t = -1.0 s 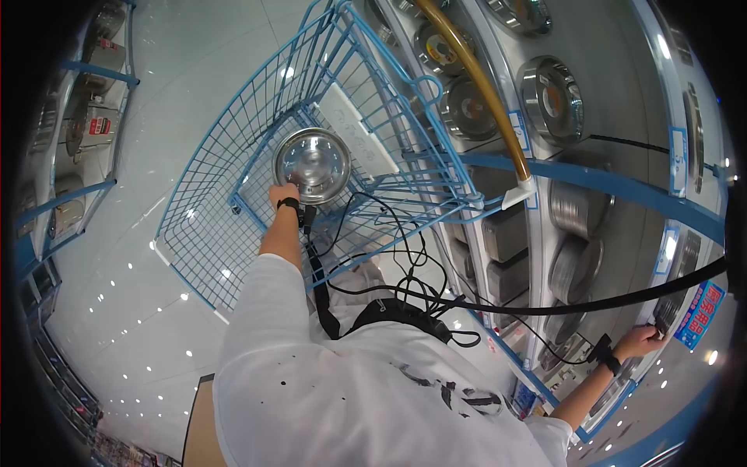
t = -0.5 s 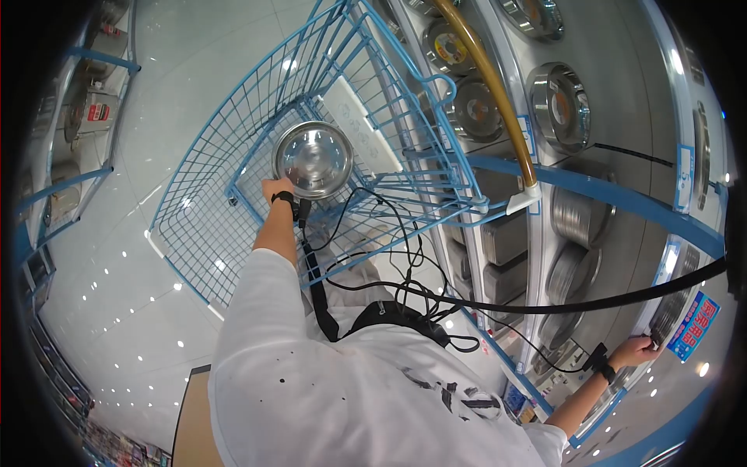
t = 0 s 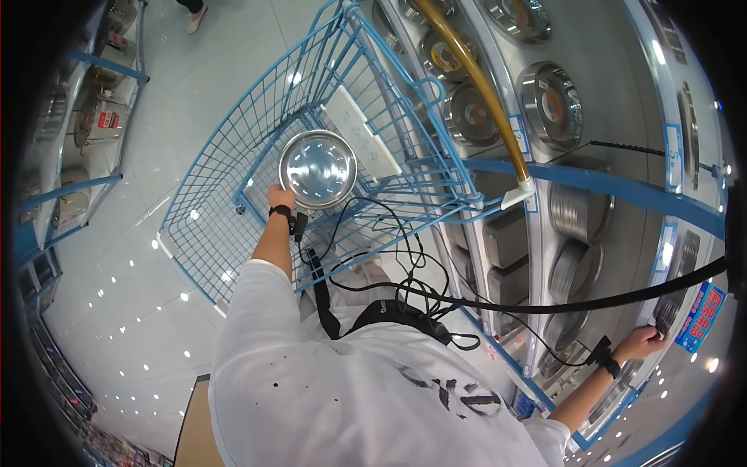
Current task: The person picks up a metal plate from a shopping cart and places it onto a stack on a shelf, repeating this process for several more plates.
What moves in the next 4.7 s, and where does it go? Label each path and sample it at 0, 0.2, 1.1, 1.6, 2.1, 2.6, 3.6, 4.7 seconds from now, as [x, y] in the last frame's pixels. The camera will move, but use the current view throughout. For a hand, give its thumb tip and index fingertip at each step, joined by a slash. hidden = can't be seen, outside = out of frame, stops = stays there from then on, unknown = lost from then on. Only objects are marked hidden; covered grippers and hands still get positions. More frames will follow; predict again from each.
round stainless steel plate: [317, 169] [314, 171] [275, 169] [519, 213] [696, 281] [682, 285] stops
left hand: [289, 187]/[283, 186] [286, 189]/[282, 186] [243, 202]/[246, 207] [482, 249]/[489, 224] [720, 286]/[716, 284] [703, 253]/[698, 241] [698, 274]/[699, 258] [632, 289]/[635, 262]
right hand: [656, 330]/[666, 331] [657, 329]/[666, 330] [656, 326]/[664, 325] [655, 344]/[668, 344] [652, 352]/[665, 361] [653, 345]/[668, 351] [653, 343]/[666, 350] [655, 341]/[668, 344]

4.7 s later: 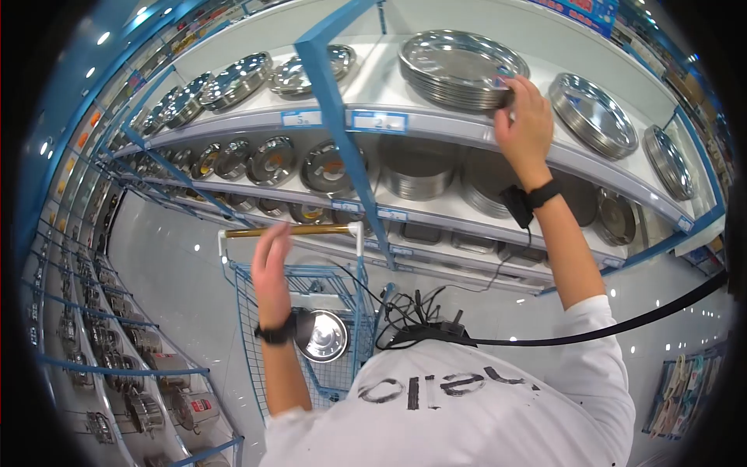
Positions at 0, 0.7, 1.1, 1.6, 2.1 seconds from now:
left hand: [276, 245]/[283, 229] [311, 364]/[317, 364] [319, 348]/[323, 349] [328, 362]/[323, 358] [321, 364]/[318, 360]

